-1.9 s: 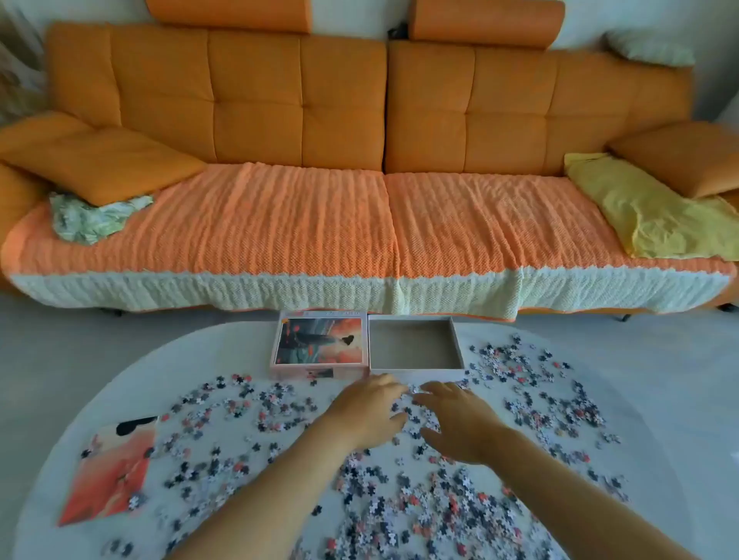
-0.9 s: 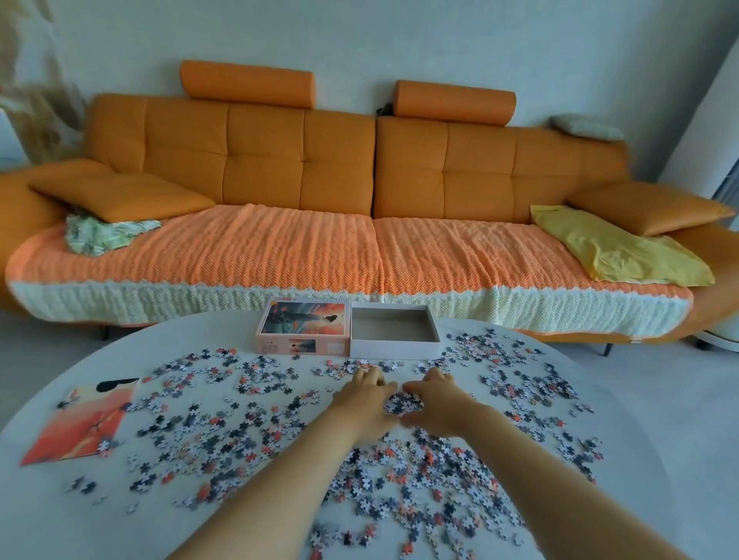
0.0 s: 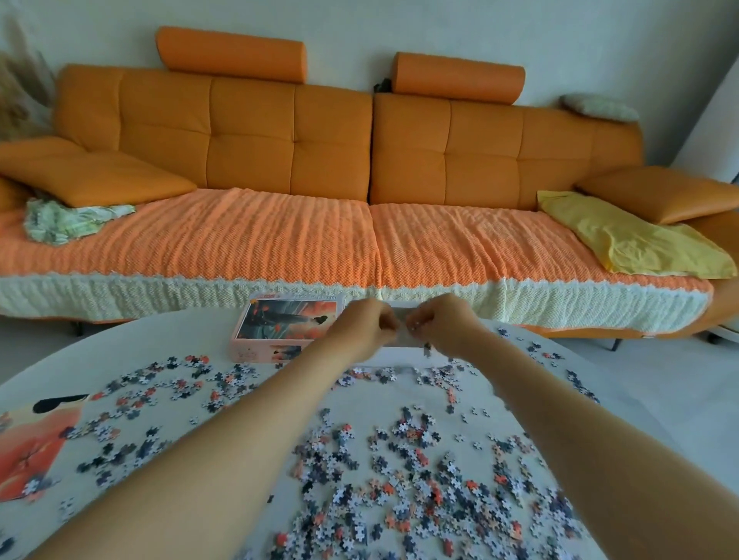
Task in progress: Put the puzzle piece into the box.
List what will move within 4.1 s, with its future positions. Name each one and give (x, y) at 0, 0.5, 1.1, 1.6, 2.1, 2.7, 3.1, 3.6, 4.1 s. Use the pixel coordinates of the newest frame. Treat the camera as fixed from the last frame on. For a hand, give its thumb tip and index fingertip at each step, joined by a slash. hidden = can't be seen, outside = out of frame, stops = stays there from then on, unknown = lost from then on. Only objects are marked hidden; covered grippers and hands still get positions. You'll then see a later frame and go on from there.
handful of puzzle pieces: hidden hidden (415, 415) (417, 423) (411, 417) (409, 316) (403, 341) (403, 341) hidden
left hand: (398, 331)/(397, 332) (386, 314)/(388, 321) (426, 424)/(417, 379) (425, 443)/(408, 388) (404, 417)/(410, 412) (395, 321)/(398, 316) (389, 333)/(397, 329) (375, 407)/(373, 387) (371, 371)/(370, 331)
right hand: (419, 329)/(410, 330) (432, 315)/(406, 320) (436, 409)/(418, 380) (417, 455)/(426, 392) (416, 429)/(421, 427) (424, 319)/(412, 318) (427, 325)/(406, 328) (432, 399)/(395, 396) (440, 381)/(410, 335)

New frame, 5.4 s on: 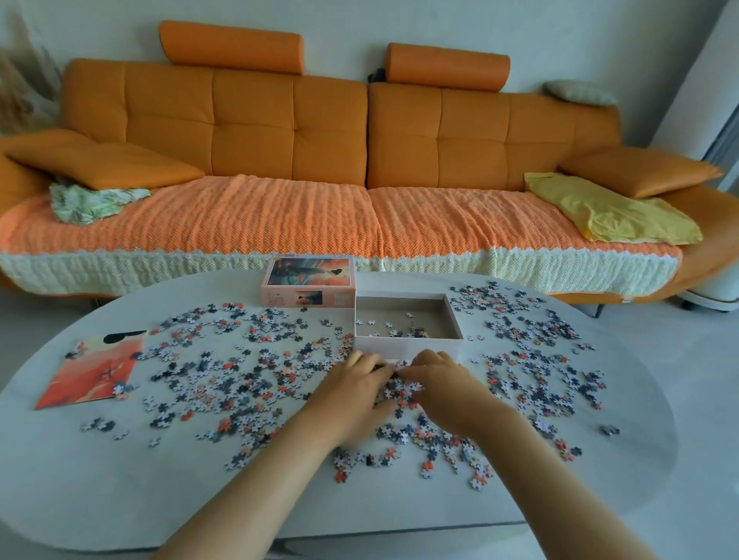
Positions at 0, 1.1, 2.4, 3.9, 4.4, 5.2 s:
handful of puzzle pieces: (400, 387) (400, 325) (400, 325) hidden hidden hidden
handful of puzzle pieces: hidden hidden (414, 387) (390, 325) (390, 325) hidden
left hand: (399, 394)/(400, 355) (395, 320)/(397, 312) (407, 400)/(405, 357) (390, 338)/(392, 313) (382, 402)/(388, 365) (379, 395)/(378, 367)
right hand: (416, 391)/(390, 371) (426, 311)/(405, 312) (417, 404)/(417, 362) (407, 335)/(395, 327) (414, 381)/(383, 375) (396, 387)/(385, 374)

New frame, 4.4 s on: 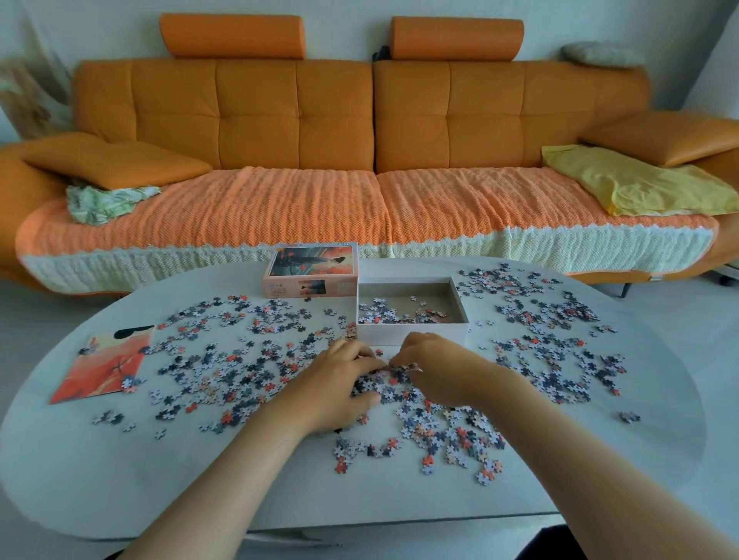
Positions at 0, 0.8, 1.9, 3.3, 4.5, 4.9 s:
handful of puzzle pieces: (387, 383) (384, 377) (390, 312) (428, 310) hidden hidden
handful of puzzle pieces: hidden hidden hidden (440, 413) (399, 373) (394, 351)
left hand: (384, 391)/(390, 353) (380, 384)/(379, 355) (393, 315)/(388, 322) (447, 465)/(439, 365) (395, 378)/(399, 354) (391, 354)/(396, 340)
right hand: (416, 369)/(386, 364) (399, 376)/(387, 362) (407, 314)/(409, 330) (459, 380)/(440, 352) (403, 380)/(391, 360) (406, 351)/(399, 352)

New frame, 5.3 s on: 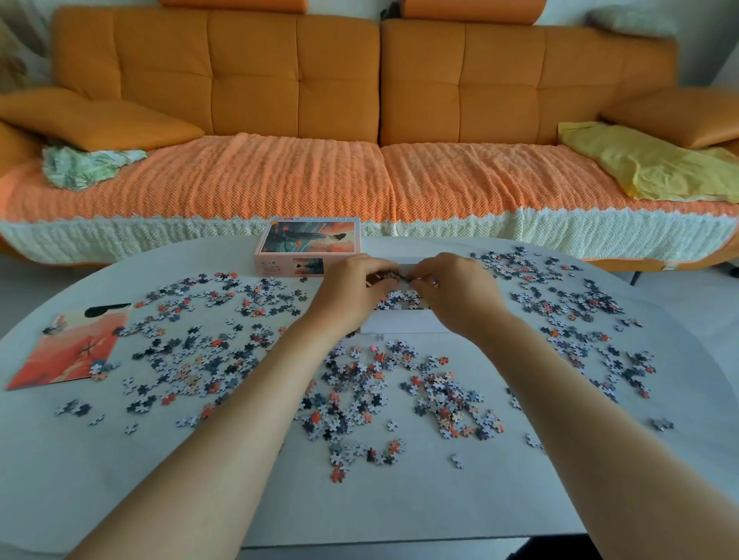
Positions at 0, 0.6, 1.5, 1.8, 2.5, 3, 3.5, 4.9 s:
handful of puzzle pieces: hidden hidden (372, 378) (364, 375) (368, 352) (395, 291) (394, 294) hidden
handful of puzzle pieces: hidden hidden hidden hidden hidden hidden (415, 401) (398, 375)
left hand: (395, 278)/(399, 260) (390, 307)/(391, 289) (365, 405)/(358, 334) (363, 394)/(359, 331) (360, 361)/(366, 356) (384, 283)/(384, 265) (399, 336)/(401, 324) (401, 391)/(400, 349)
right hand: (415, 275)/(406, 275) (398, 308)/(386, 301) (391, 387)/(399, 334) (360, 405)/(378, 351) (385, 362)/(380, 349) (408, 296)/(403, 272) (416, 306)/(404, 302) (395, 404)/(395, 362)

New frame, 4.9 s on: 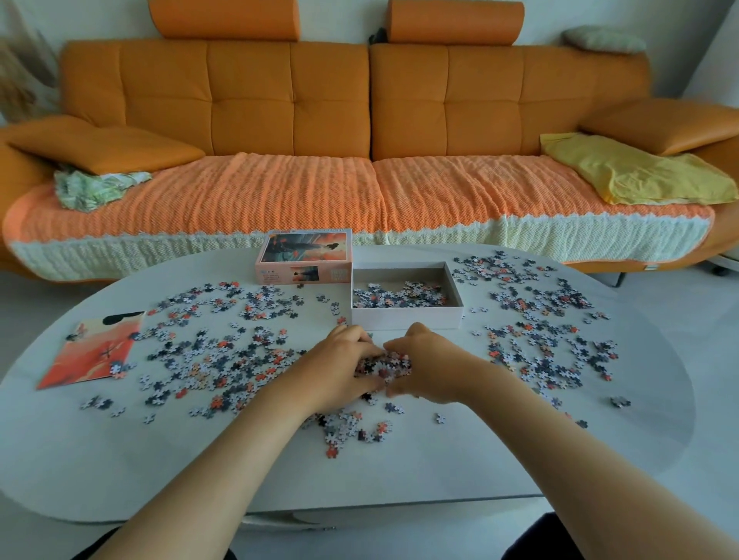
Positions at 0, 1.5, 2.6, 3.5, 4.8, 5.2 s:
handful of puzzle pieces: (386, 366) (368, 291) (384, 293) hidden hidden hidden
handful of puzzle pieces: hidden hidden (372, 367) (381, 378) (362, 351) (383, 283)
left hand: (388, 380)/(388, 344) (362, 294)/(371, 276) (368, 357)/(374, 330) (389, 405)/(382, 342) (365, 359)/(372, 349) (385, 289)/(389, 279)
right hand: (383, 390)/(384, 356) (379, 294)/(381, 305) (403, 350)/(373, 342) (400, 378)/(401, 364) (375, 365)/(373, 357) (391, 293)/(392, 290)

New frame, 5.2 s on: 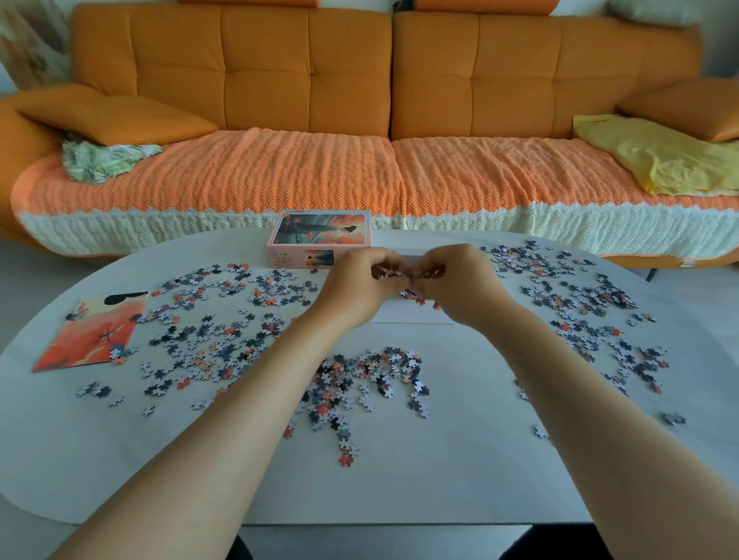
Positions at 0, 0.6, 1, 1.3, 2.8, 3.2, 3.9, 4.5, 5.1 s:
handful of puzzle pieces: hidden hidden (339, 378) (339, 378) (370, 357) (382, 330) (413, 281) (390, 282) hidden
left hand: (409, 279)/(414, 268) (386, 295)/(402, 291) (340, 320)/(351, 297) (349, 418)/(339, 323) (370, 364)/(374, 336) (379, 338)/(382, 325) (413, 262)/(410, 247) (367, 315)/(367, 280) (363, 389)/(360, 337)
right hand: (415, 284)/(416, 280) (410, 298)/(395, 296) (387, 306)/(365, 309) (355, 363)/(341, 337) (382, 364)/(377, 353) (391, 339)/(389, 336) (428, 272)/(409, 265) (407, 297)/(386, 300) (375, 374)/(361, 347)

